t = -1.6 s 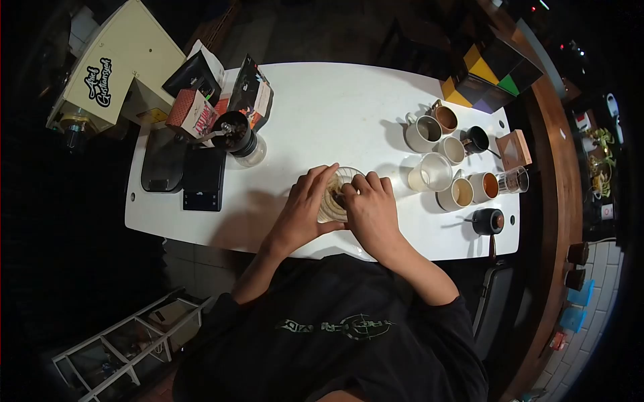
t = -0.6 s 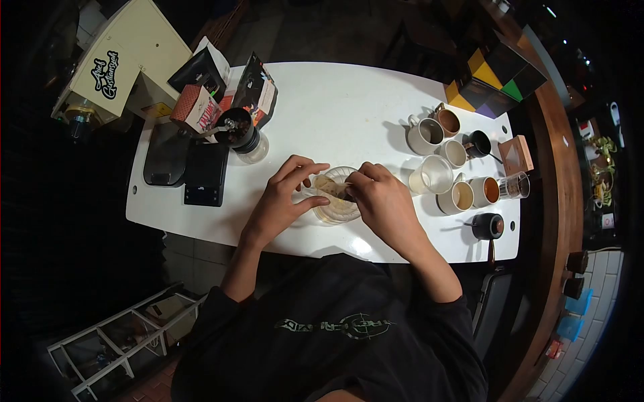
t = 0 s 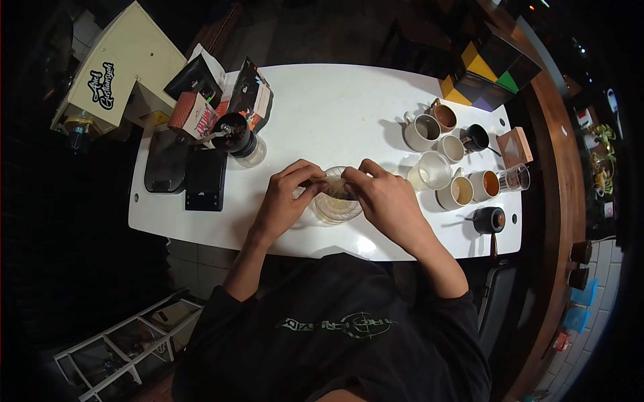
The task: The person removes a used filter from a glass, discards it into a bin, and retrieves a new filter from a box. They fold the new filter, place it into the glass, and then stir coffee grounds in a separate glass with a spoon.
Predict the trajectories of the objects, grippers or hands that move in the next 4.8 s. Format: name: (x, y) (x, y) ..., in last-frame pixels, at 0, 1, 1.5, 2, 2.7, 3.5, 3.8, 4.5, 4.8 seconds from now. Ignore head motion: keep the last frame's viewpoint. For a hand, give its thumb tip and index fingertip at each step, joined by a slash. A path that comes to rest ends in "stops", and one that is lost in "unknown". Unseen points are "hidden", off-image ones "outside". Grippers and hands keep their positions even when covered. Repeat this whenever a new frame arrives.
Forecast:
left hand: (324, 186)/(324, 179) (335, 199)/(335, 181) (330, 194)/(331, 178) (329, 197)/(337, 185) (333, 187)/(332, 179) (342, 198)/(336, 182) (347, 195)/(339, 182) (342, 200)/(340, 182) (337, 207)/(336, 172)
right hand: (360, 193)/(349, 180) (351, 192)/(350, 187) (352, 195)/(344, 180) (357, 193)/(354, 188) (347, 195)/(342, 186) (350, 183)/(344, 184) stops

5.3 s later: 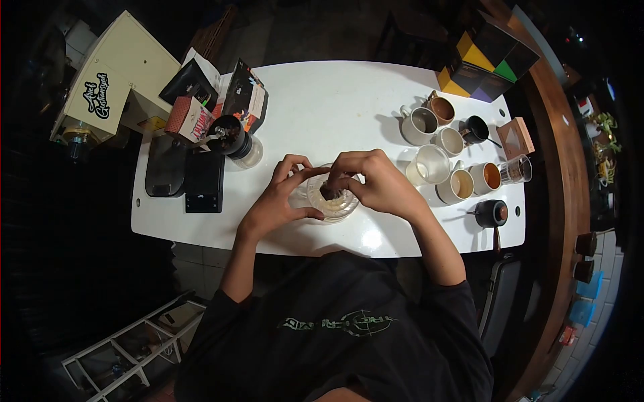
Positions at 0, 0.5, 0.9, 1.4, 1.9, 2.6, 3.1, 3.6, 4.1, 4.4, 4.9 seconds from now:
left hand: (323, 221)/(323, 174) (333, 199)/(328, 176) (336, 195)/(329, 177) (340, 195)/(334, 183) (340, 192)/(334, 182) (339, 195)/(333, 181) (338, 204)/(333, 175) (340, 198)/(335, 178) stops

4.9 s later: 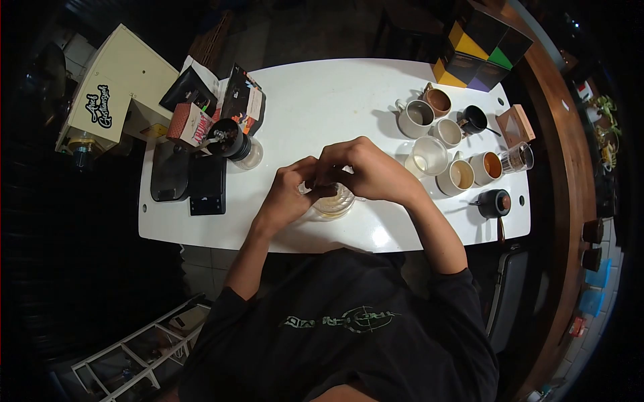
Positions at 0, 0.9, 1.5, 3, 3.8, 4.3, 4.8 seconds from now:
used brown paper coffee filter: (325, 184) (324, 187) (332, 188) (561, 336) hidden hidden (610, 265)
left hand: (335, 190)/(331, 175) (332, 193)/(327, 178) (342, 196)/(335, 169) (553, 338)/(564, 323) unknown
right hand: (337, 176)/(326, 175) (335, 183)/(325, 182) (346, 183)/(343, 177) (560, 342)/(564, 342) unknown

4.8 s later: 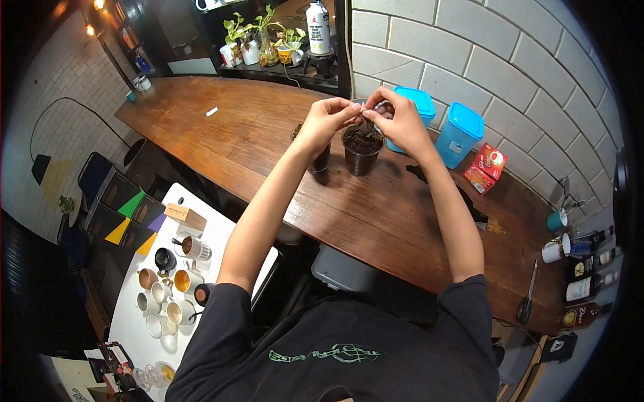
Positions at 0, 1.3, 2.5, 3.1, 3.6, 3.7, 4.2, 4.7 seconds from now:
used brown paper coffee filter: (365, 121) (363, 109) (356, 124) (353, 125) (353, 129) (354, 129) (359, 120) (358, 118)
left hand: (357, 105)/(361, 109) (347, 110)/(348, 114) (360, 103)/(354, 107) (344, 104)/(347, 105) (350, 101)/(353, 106) (351, 100)/(353, 106) (355, 92)/(358, 97) (352, 95)/(354, 100)
right hand: (367, 113)/(371, 109) (383, 93)/(382, 95) (362, 101)/(357, 96) (359, 103)/(362, 102) (355, 104)/(359, 103) (356, 104)/(360, 102) (360, 94)/(366, 94) (364, 94)/(369, 95)

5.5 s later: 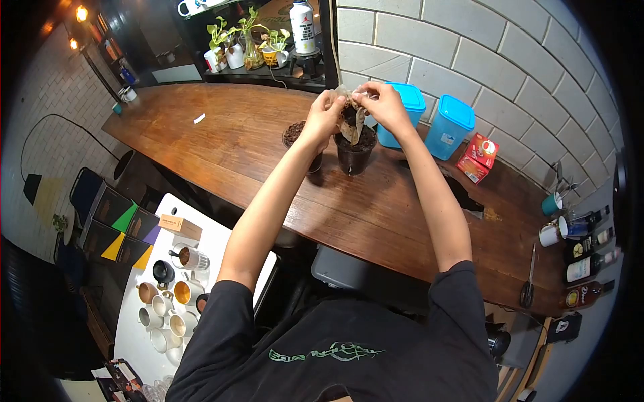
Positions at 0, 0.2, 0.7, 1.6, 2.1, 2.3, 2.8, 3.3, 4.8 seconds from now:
used brown paper coffee filter: (350, 117) (350, 115) (352, 115) (346, 113) (318, 107) (322, 109) (353, 113) (357, 122) (355, 129)
left hand: (345, 96)/(345, 96) (343, 96)/(346, 94) (344, 96)/(351, 100) (333, 89)/(348, 95) (309, 85)/(322, 91) (319, 90)/(329, 96) (361, 101)/(362, 99) (360, 113)/(359, 106) (345, 187)/(344, 179)
right hand: (354, 95)/(358, 94) (353, 93)/(360, 91) (372, 108)/(376, 109) (368, 111)/(362, 104) (338, 100)/(333, 98) (344, 102)/(340, 101) (374, 105)/(370, 102) (376, 114)/(373, 111) (406, 147)/(407, 148)

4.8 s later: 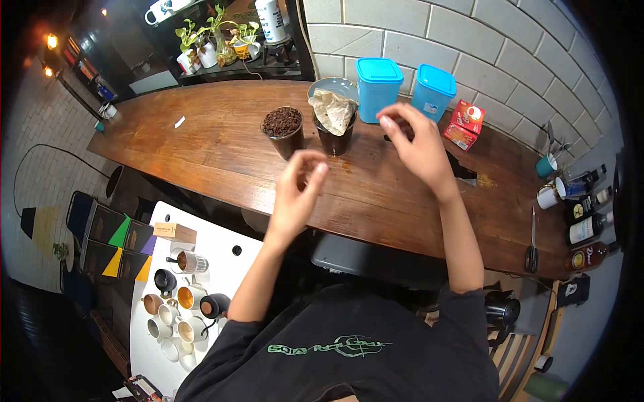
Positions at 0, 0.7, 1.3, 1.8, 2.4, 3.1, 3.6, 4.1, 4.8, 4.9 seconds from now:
metal spoon: hidden hidden hidden hidden hidden (566, 181) (572, 174) (580, 178) (564, 188) (562, 188)
left hand: (327, 167)/(325, 159) (421, 242)/(425, 234) (458, 234)/(460, 230) (455, 229)/(455, 228) stops
right hand: (384, 118)/(386, 119) (507, 229)/(511, 231) (592, 172)/(596, 166) (574, 188)/(569, 166) (576, 189)/(572, 181) (578, 189)/(575, 182) (586, 182)/(584, 176) (593, 180)/(590, 174) (569, 185)/(565, 174) (567, 186)/(565, 177)

